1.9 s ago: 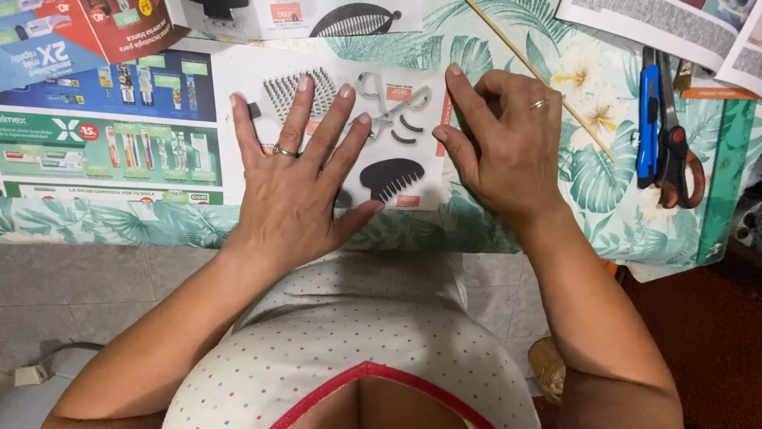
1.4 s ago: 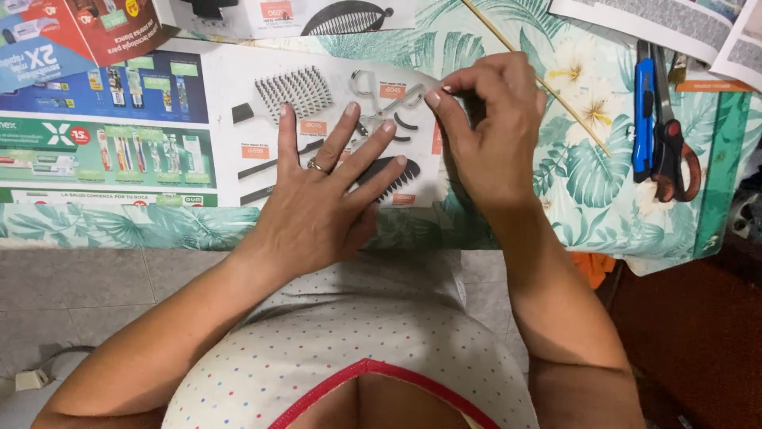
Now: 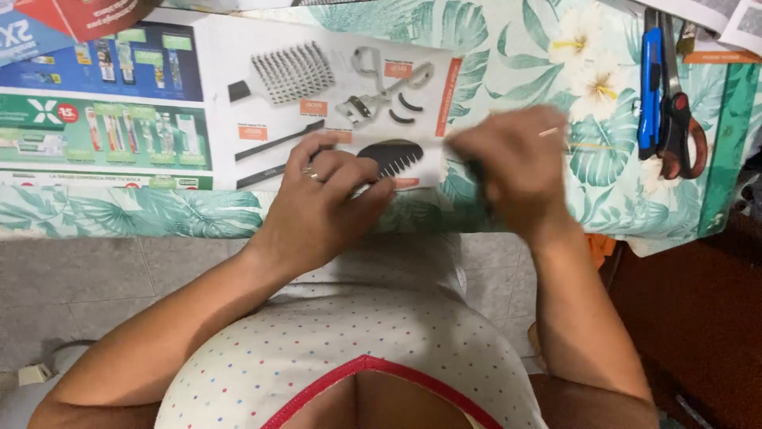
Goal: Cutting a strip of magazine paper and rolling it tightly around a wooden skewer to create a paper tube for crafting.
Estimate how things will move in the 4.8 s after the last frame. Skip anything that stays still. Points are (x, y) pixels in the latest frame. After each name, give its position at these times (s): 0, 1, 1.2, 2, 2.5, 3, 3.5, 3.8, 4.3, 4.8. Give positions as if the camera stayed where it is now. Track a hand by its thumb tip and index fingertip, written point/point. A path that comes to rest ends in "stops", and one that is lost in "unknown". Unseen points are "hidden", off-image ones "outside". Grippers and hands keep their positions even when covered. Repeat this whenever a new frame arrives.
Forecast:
wooden skewer: (524, 145) (485, 176) (483, 177) (479, 178) (477, 179) (477, 176) (475, 172) (472, 169) (471, 167) (453, 166)
left hand: (386, 184)/(383, 190) (369, 182)/(390, 185) (372, 180)/(390, 184) (372, 182)/(388, 181) (383, 174)/(380, 185) (369, 168)/(371, 191) (370, 189)/(383, 182) (368, 189)/(381, 180) (364, 195)/(381, 174) (385, 218)/(399, 186)
right hand: (474, 131)/(476, 161) (435, 171)/(445, 181) (437, 174)/(435, 182) (418, 175)/(425, 175) (414, 177)/(424, 176) (403, 173)/(425, 179) (402, 170)/(423, 178) (398, 168)/(424, 175) (399, 158)/(427, 170) (401, 158)/(427, 173)

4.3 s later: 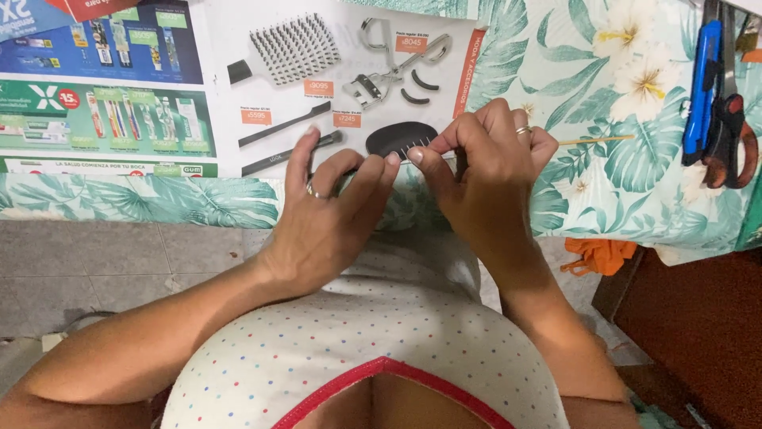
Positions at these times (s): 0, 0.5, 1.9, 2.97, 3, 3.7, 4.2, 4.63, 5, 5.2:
wooden skewer: (491, 153) (477, 150) (471, 160) (473, 161) (473, 161) (467, 161) (464, 155) (444, 155) (437, 156) (424, 159)
left hand: (373, 183)/(391, 160) (395, 208)/(411, 173) (381, 195)/(408, 178) (373, 166)/(391, 177) (372, 167)/(392, 177) (386, 188)/(402, 162) (388, 186)/(405, 157) (390, 180)/(403, 154) (389, 181)/(402, 153) (383, 191)/(404, 159)
right hand: (411, 143)/(442, 156) (413, 143)/(442, 159) (439, 176)/(432, 170) (429, 160)/(435, 160) (429, 160)/(435, 161) (426, 155)/(438, 166) (466, 155)/(475, 147) (544, 137)/(532, 139) (499, 139)/(488, 146) (434, 173)/(437, 165)

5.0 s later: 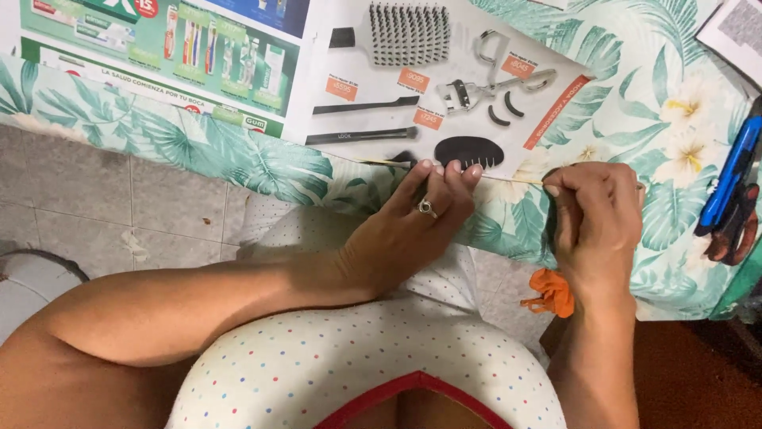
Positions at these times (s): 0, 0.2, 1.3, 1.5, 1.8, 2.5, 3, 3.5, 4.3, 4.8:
wooden skewer: (502, 178) (498, 178) (510, 178) (510, 179) (511, 178) (513, 173) (516, 167) (516, 166) (517, 155) (510, 149)
left hand: (452, 190)/(476, 167) (446, 198)/(477, 172) (397, 148)/(410, 173) (392, 146)/(409, 171) (395, 161)/(409, 177) (410, 177)/(435, 161) (407, 181)/(439, 160) (402, 191)/(424, 161) (419, 208)/(414, 132) (421, 197)/(412, 121)
right hand: (562, 177)/(551, 181) (497, 193)/(505, 186) (483, 183)/(476, 181) (482, 182)/(477, 179) (479, 182)/(478, 175) (469, 190)/(473, 175) (464, 190)/(474, 159) (463, 187)/(462, 166) (442, 189)/(453, 150) (431, 190)/(447, 143)

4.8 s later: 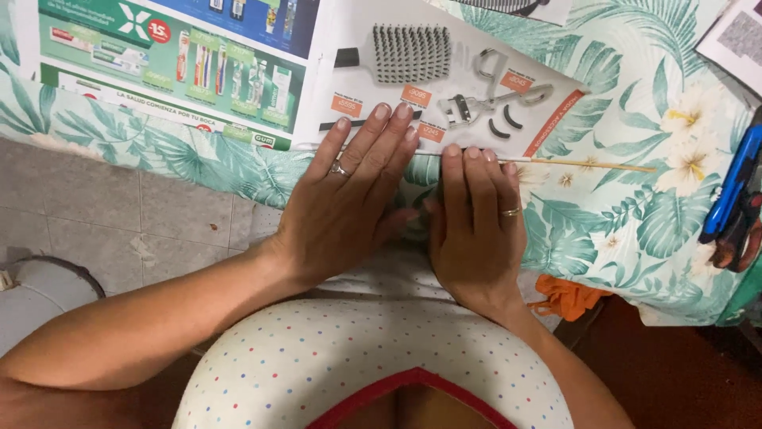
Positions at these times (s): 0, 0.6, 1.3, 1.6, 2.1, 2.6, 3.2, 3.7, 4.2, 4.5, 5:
wooden skewer: (512, 158) (532, 150) (535, 165) (521, 176) (503, 175) (497, 174) (486, 167) (493, 162) (489, 159) (490, 156) (498, 156)
left hand: (425, 206)/(415, 132) (420, 196)/(441, 131) (421, 220)/(440, 149) (422, 227)/(442, 160) (423, 225)/(438, 162) (422, 224)/(437, 160) (390, 208)/(387, 159) (379, 208)/(378, 149) (392, 219)/(398, 154) (400, 218)/(397, 148) (394, 219)/(397, 149)
right hand: (434, 200)/(450, 153) (438, 184)/(448, 141) (483, 148)/(481, 165) (552, 176)/(551, 173) (585, 170)/(586, 175) (526, 192)/(536, 180) (452, 191)/(444, 166) (434, 196)/(446, 154) (428, 189)/(440, 154) (430, 187)/(439, 151) (668, 159)/(661, 157)

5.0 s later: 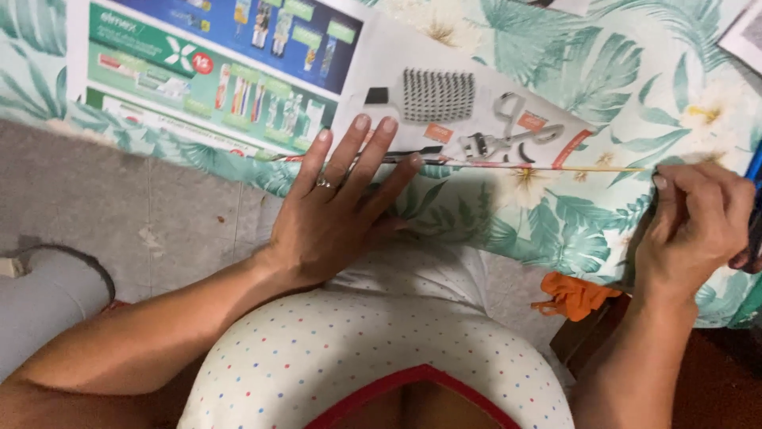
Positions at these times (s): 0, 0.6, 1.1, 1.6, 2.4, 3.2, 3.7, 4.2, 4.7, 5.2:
magazine paper strip: (345, 86) (339, 87) (338, 90) (342, 94) (338, 95) (334, 92) (322, 92) (319, 89) (314, 85) (322, 82)
wooden skewer: (512, 167) (520, 169) (495, 173) (476, 176) (480, 164) (482, 152) (485, 142) (485, 125) (486, 113) (503, 109)
left hand: (409, 223)/(417, 160) (410, 218)/(412, 158) (408, 224)/(408, 163) (402, 215)/(408, 161) (378, 200)/(362, 128) (369, 167)/(339, 91) (351, 128)/(312, 62) (338, 106)/(309, 39) (334, 86)/(307, 13) (346, 66)/outside
right hand: (674, 170)/(667, 168) (638, 164)/(638, 175) (617, 169)/(614, 177) (420, 217)/(442, 175) (394, 217)/(421, 163) (388, 205)/(418, 143) (385, 194)/(416, 139) (370, 193)/(414, 120) (365, 177)/(402, 108) (384, 165)/(408, 106)

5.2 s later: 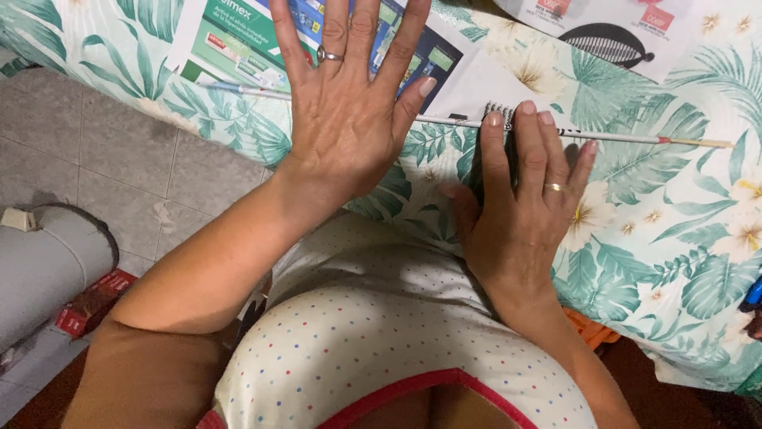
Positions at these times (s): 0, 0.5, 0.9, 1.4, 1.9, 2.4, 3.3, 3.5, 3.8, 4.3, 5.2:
magazine paper strip: (411, 83) (408, 79) (399, 76) (411, 70) (404, 74) (336, 73) (291, 49) (293, 45) (314, 47) (308, 24) (320, 9)
wooden skewer: (593, 136) (589, 137) (589, 126) (599, 122) (601, 135) (551, 197) (524, 208) (499, 211) (472, 232) (498, 212) (471, 222)
left hand: (435, 72)/outside (419, 120)/(424, 62) (413, 168)/(405, 89) (410, 136)/(409, 62) (415, 178)/(420, 160) (404, 128)/(395, 116) (328, 91)/(306, 100) (328, 97)/(315, 71) (346, 96)/(338, 54) (327, 51)/(309, 36) (338, 57)/(318, 58)
right hand: (452, 174)/(492, 120) (477, 150)/(492, 116) (451, 166)/(494, 106) (497, 96)/(494, 100) (501, 115)/(493, 112) (484, 180)/(491, 167) (572, 225)/(573, 222) (544, 243)/(529, 246) (514, 269)/(504, 277) (544, 246)/(555, 255) (530, 275)/(513, 266)

